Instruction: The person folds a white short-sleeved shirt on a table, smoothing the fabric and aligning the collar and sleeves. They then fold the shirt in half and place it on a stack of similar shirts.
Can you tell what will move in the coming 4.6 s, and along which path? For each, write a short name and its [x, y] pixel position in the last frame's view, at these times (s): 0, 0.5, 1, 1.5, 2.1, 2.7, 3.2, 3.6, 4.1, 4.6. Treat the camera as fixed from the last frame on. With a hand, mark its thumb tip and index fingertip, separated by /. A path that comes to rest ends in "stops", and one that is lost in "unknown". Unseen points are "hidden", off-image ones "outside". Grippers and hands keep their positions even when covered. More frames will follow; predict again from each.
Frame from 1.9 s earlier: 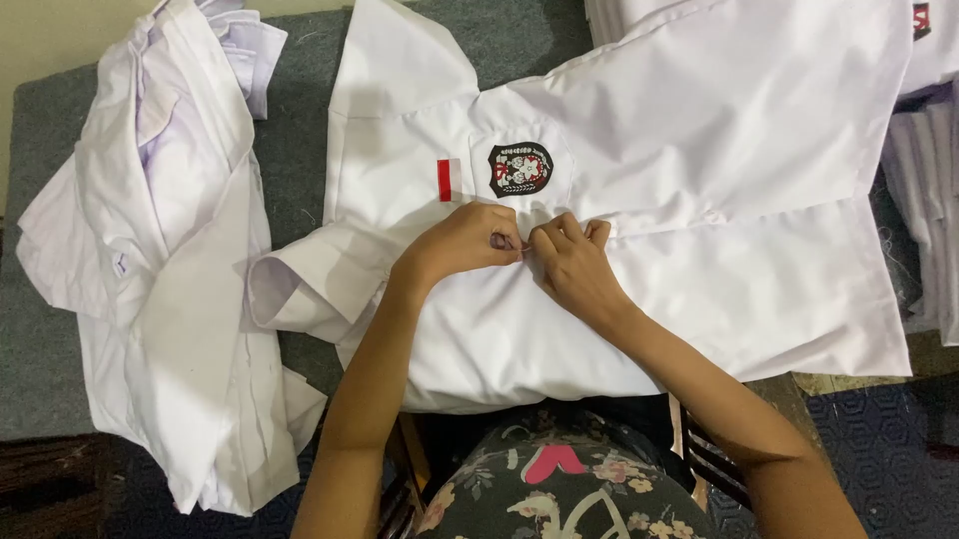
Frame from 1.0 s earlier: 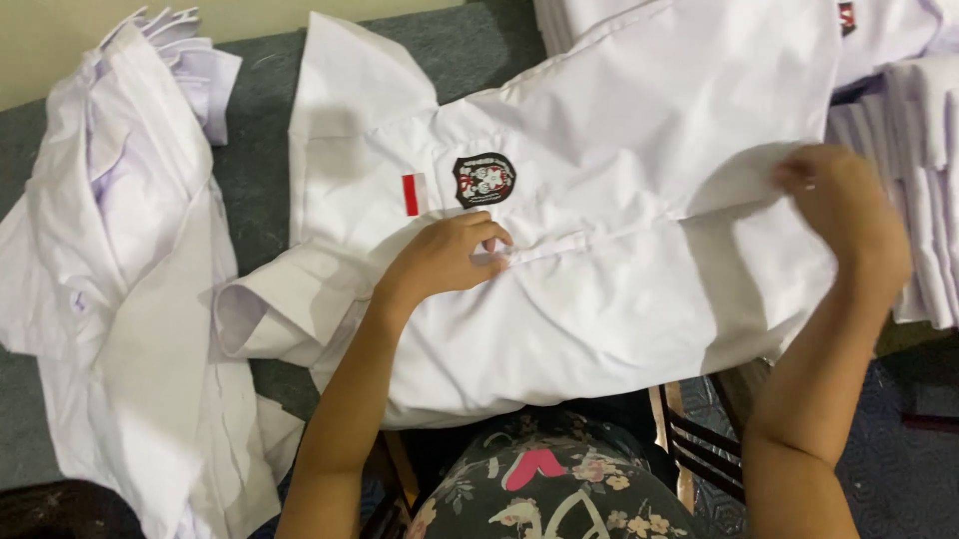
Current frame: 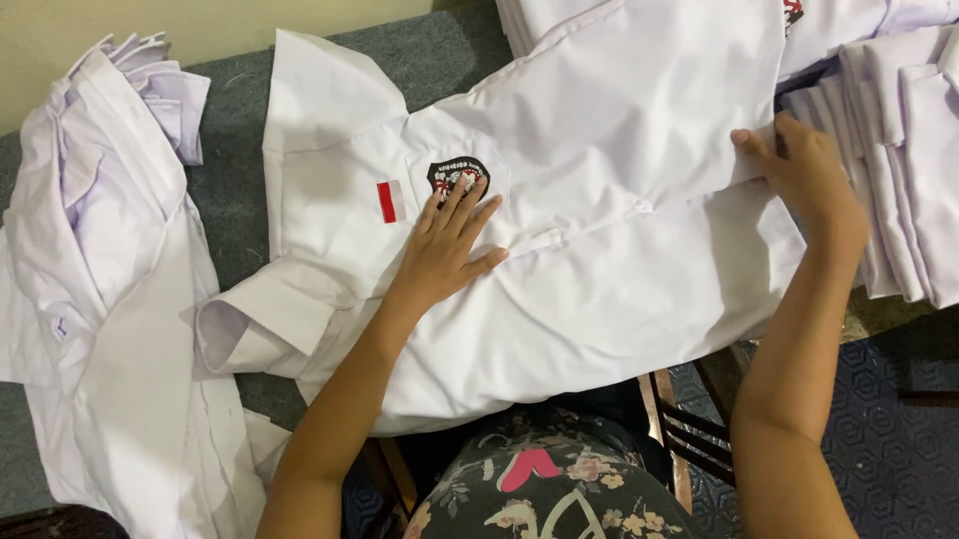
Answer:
left hand: [507, 249]/[499, 195] [507, 250]/[499, 195] [503, 256]/[497, 199] [501, 248]/[498, 199] [516, 278]/[501, 199] [555, 234]/[551, 228] [553, 231]/[547, 227] [550, 217]/[549, 222] stops
right hand: [737, 132]/[783, 165] [734, 146]/[789, 174] [731, 138]/[802, 160] [761, 151]/[779, 152] [752, 161]/[787, 154] [577, 227]/[578, 222] [569, 215]/[568, 212] [562, 235]/[562, 229] [556, 232]/[561, 226] [554, 227]/[562, 228]

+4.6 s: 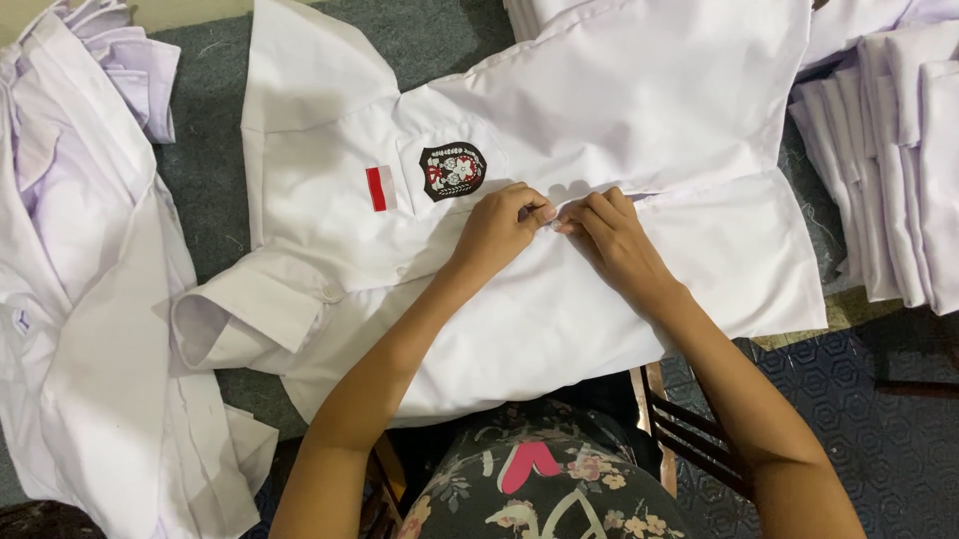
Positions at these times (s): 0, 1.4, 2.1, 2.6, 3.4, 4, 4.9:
left hand: [549, 211]/[549, 213] [549, 225]/[545, 216] [552, 229]/[542, 219] [553, 225]/[541, 217] [555, 232]/[542, 219] [555, 231]/[551, 221] [564, 245]/[554, 232]
right hand: [556, 225]/[564, 227] [561, 223]/[559, 216] [562, 222]/[565, 224] [567, 227]/[564, 228] [568, 225]/[559, 229] [659, 201]/[661, 190] [766, 126]/[795, 167]

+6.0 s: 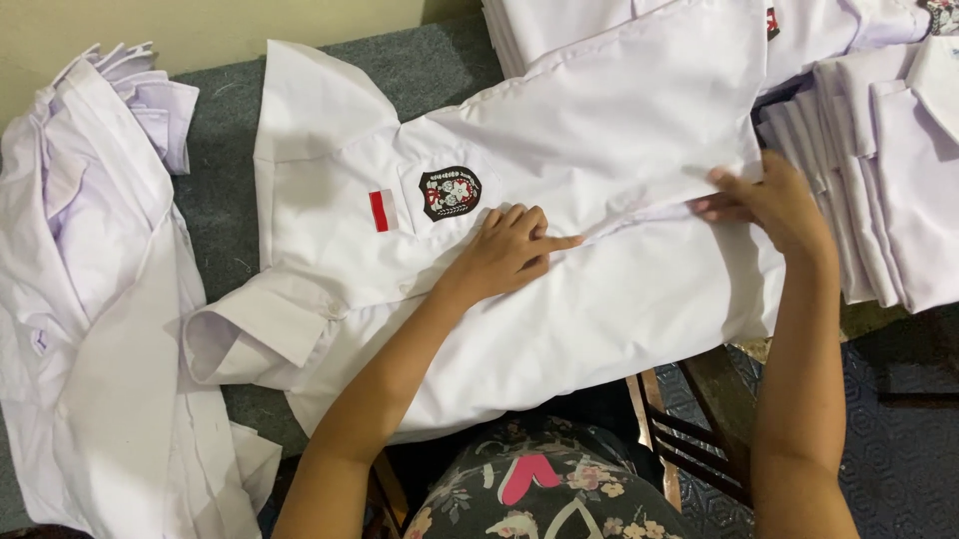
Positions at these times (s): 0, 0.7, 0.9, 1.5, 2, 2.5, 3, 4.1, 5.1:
left hand: [544, 251]/[578, 237] [590, 221]/[587, 219] [587, 213]/[583, 211] [597, 229]/[600, 212] [630, 204]/[623, 199] [635, 202]/[627, 197] [631, 194]/[629, 196] [624, 192]/[624, 201] [630, 187]/[625, 194]
right hand: [711, 172]/[724, 171] [643, 227]/[638, 218] [635, 225]/[635, 219] [631, 220]/[636, 213] [631, 218]/[639, 211] [630, 214]/[639, 209] [631, 210]/[640, 209] stops

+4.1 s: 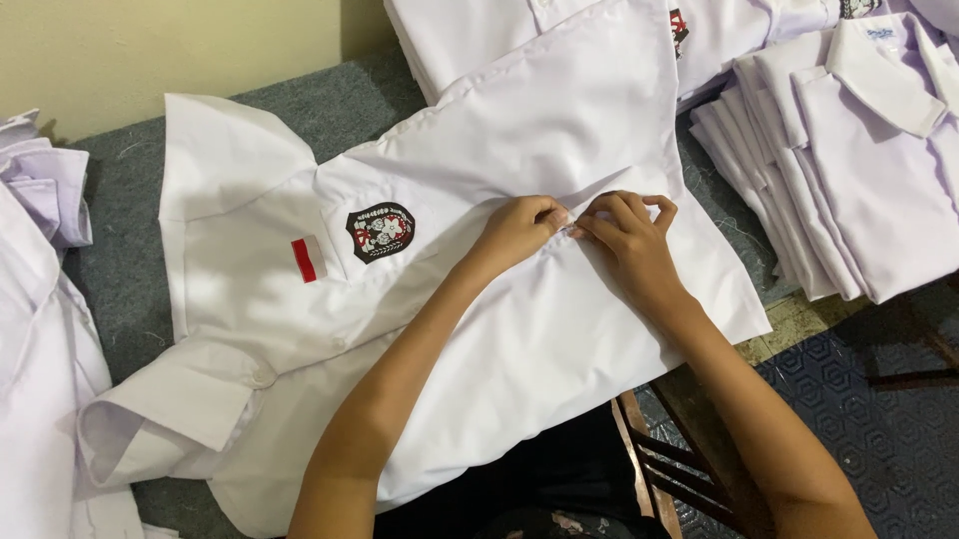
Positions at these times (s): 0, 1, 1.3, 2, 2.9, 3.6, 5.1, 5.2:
left hand: [563, 215]/[566, 224] [568, 209]/[566, 217] [570, 211]/[568, 217] [564, 215]/[562, 231] [562, 239]/[562, 228] [557, 253]/[557, 248] [525, 258]/[538, 267] [526, 255]/[537, 264]
right hand: [575, 230]/[580, 226] [574, 227]/[578, 226] [575, 228]/[580, 227] [572, 225]/[586, 196] [575, 228]/[576, 221] [576, 227]/[580, 223] stops

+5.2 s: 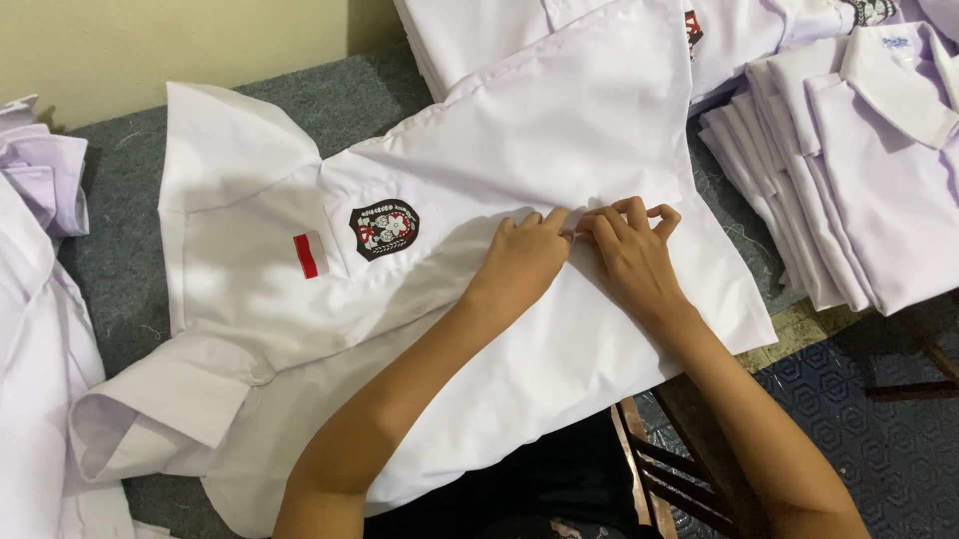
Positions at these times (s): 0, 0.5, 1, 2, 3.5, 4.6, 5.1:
white short-sleeved shirt with badge and flag patch: [460, 277] [462, 277] [464, 279] [472, 279] [471, 296] [473, 280] [464, 292]
left hand: [533, 257]/[544, 267] [544, 255]/[542, 268] [575, 275]/[573, 258] [617, 439]/[618, 328] [353, 383]/[330, 325] [215, 483]/[247, 469] [225, 473]/[173, 476]
right hand: [592, 229]/[587, 234] [585, 231]/[580, 235] [717, 185]/[712, 202] [690, 177]/[704, 204] [490, 343]/[475, 293] [687, 170]/[695, 157] [689, 153]/[713, 165]

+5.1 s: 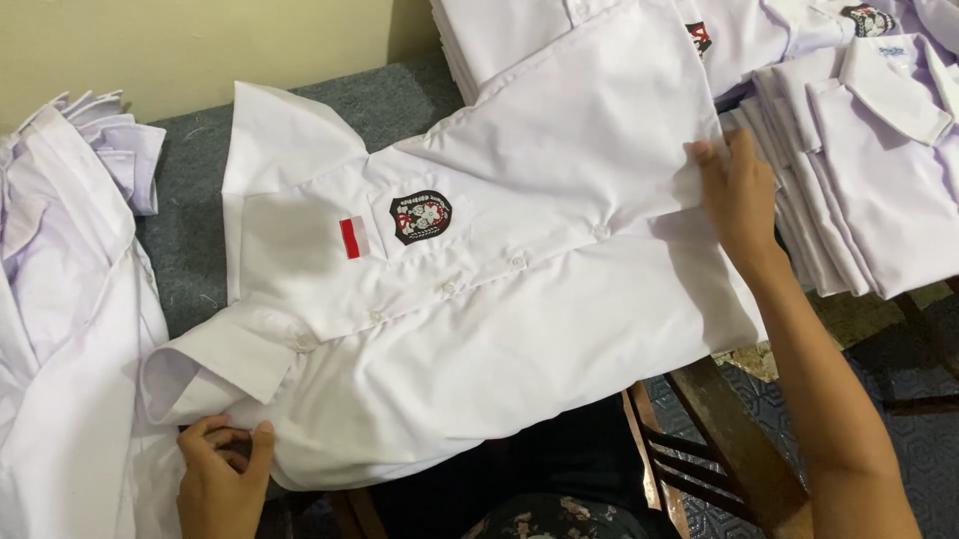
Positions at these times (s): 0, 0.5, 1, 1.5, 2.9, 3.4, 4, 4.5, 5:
white short-sleeved shirt with badge and flag patch: [491, 268] [503, 303] [450, 388] [444, 392] [443, 439] [461, 408] [468, 379] stops
left hand: [269, 428]/[222, 428] [166, 382]/[152, 368] [141, 325]/[104, 318] [160, 397]/[158, 383] [203, 377]/[224, 395] [161, 352]/[150, 323] [169, 418]/[160, 379] [172, 423]/[98, 408] [145, 446]/[82, 426]
right hand: [700, 147]/[722, 158] [821, 183]/[822, 192] outside [508, 257]/[502, 237] [613, 244]/[619, 235] [732, 227]/[718, 223] [735, 194]/[724, 182] [712, 241]/[724, 208] [718, 240]/[753, 198]

